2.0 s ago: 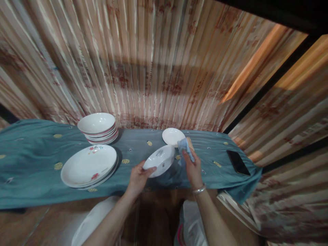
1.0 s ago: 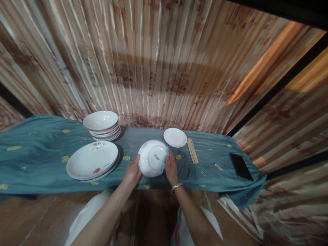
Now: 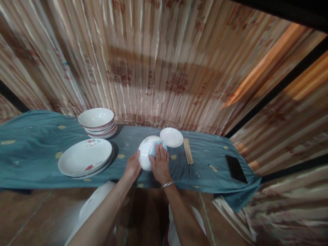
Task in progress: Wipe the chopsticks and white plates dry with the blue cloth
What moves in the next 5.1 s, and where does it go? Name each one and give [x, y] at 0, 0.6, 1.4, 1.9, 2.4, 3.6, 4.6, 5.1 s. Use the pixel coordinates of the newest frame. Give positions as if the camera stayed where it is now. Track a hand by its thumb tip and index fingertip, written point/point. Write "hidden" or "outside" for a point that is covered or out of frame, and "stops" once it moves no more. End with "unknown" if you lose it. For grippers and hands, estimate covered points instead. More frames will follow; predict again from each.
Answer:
white floral plate: [152, 153] [146, 155] [147, 155] [143, 155] [141, 158] stops
blue cloth: [159, 148] [146, 161] [145, 142] [152, 157] [151, 162] [134, 159] [139, 159] [146, 157]
left hand: [142, 149]/[144, 151] [134, 152]/[139, 150] [132, 150]/[139, 150] [130, 153]/[135, 150] [128, 156]/[133, 151] [129, 156]/[136, 152] stops
right hand: [152, 157]/[156, 145] [143, 173]/[143, 159] [140, 150]/[139, 142] [155, 150]/[158, 142] [148, 164]/[155, 155] [134, 173]/[128, 162] [136, 166]/[136, 155] [144, 156]/[144, 150]

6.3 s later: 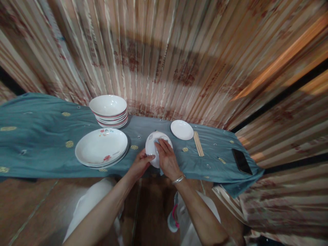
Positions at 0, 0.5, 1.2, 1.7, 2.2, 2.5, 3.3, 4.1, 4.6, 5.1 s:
white floral plate: [158, 149] [158, 149] [157, 149] [159, 148] [165, 145] [163, 152] [157, 149] [154, 149] [156, 149] [153, 150]
blue cloth: [159, 146] [164, 151] [165, 165] [161, 150] [154, 143] [168, 141] [169, 154] [155, 154] [148, 153] [159, 155]
left hand: [157, 156]/[157, 147] [157, 157]/[157, 149] [156, 154]/[155, 147] [158, 158]/[159, 150] [164, 164]/[163, 157] [164, 163]/[165, 156] [155, 154]/[155, 146] [148, 150]/[149, 144] [142, 144]/[150, 143] [152, 153]/[151, 148]
right hand: [159, 152]/[155, 143] [167, 143]/[163, 135] [168, 154]/[168, 148] [161, 156]/[161, 143] [157, 149]/[151, 143] [168, 136]/[162, 132] [171, 148]/[170, 143] [154, 168]/[152, 155] [146, 154]/[142, 144] [158, 148]/[156, 141]

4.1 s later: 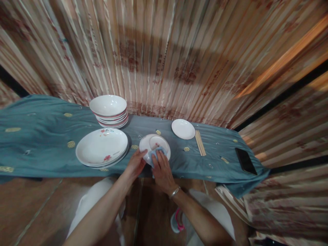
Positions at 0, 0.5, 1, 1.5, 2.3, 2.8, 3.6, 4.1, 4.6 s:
blue cloth: [156, 154] [148, 153] [159, 154] [151, 159] [167, 148] [166, 162] [150, 153] [158, 161] [168, 149]
left hand: [148, 150]/[149, 144] [142, 144]/[150, 143] [152, 153]/[151, 148] [154, 160]/[154, 150] [157, 159]/[158, 149] [155, 156]/[155, 148] [145, 146]/[152, 144] [153, 150]/[153, 146] [155, 150]/[156, 146]
right hand: [154, 167]/[152, 155] [147, 153]/[142, 144] [158, 147]/[157, 141] [152, 161]/[148, 149] [166, 132]/[162, 137] [172, 154]/[172, 149] [148, 156]/[145, 144] [149, 141]/[143, 138] [162, 135]/[162, 136]

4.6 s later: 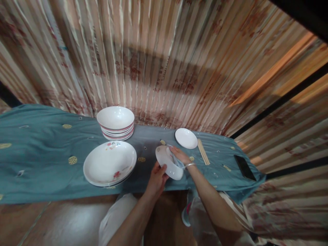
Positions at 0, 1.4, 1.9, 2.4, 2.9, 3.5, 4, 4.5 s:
white floral plate: [169, 163] [166, 167] [168, 168] [167, 168] [169, 168] [177, 160] [188, 168] [195, 169]
blue cloth: [176, 160] [163, 183] [172, 169] [177, 166] [173, 178] [180, 200] [188, 201] [191, 198]
left hand: [168, 164]/[167, 159] [166, 173]/[162, 162] [170, 175]/[168, 163] [170, 174]/[168, 163] [171, 173]/[168, 162] [179, 174]/[184, 168] [189, 184]/[195, 183] [187, 180]/[179, 158]
right hand: [170, 146]/[168, 147] [164, 177]/[160, 165] [161, 146]/[156, 145] [174, 147]/[171, 149] [180, 166]/[179, 161] [184, 174]/[183, 166] [191, 175]/[185, 176] [195, 177]/[188, 177]

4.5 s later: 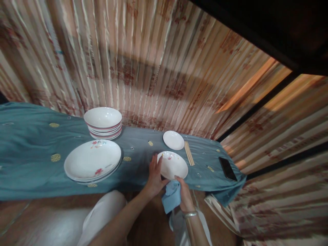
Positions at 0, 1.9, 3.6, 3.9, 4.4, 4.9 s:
white floral plate: [172, 165] [175, 139] stops
white floral plate: [93, 160] [93, 160] [95, 160] [98, 161] [147, 166] [154, 165]
blue cloth: [172, 195] [173, 159] [121, 176] [124, 179] [164, 193] [179, 176]
left hand: [170, 178]/[163, 157] [171, 163]/[169, 154] [83, 172]/[68, 156] [81, 168]/[64, 156] [129, 171]/[122, 159] [146, 173]/[146, 167]
right hand: [176, 175]/[171, 176] [178, 146]/[174, 150] [117, 161]/[119, 161] [123, 160]/[122, 158] [166, 170]/[163, 165] [183, 158]/[179, 158]

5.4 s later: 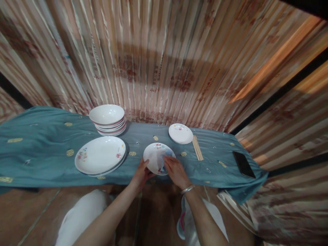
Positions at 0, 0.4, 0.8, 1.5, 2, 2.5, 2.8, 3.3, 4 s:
blue cloth: [163, 163] [169, 150] [159, 147] [154, 163] [169, 154] [155, 151] [153, 162] [169, 160] [167, 145]
right hand: [166, 164]/[161, 160] [169, 155]/[165, 151] [160, 153]/[155, 144] [159, 171]/[152, 169] [171, 159]/[167, 158] [159, 159]/[150, 154] [159, 169]/[150, 168] [173, 167]/[168, 168] [166, 153]/[164, 144]

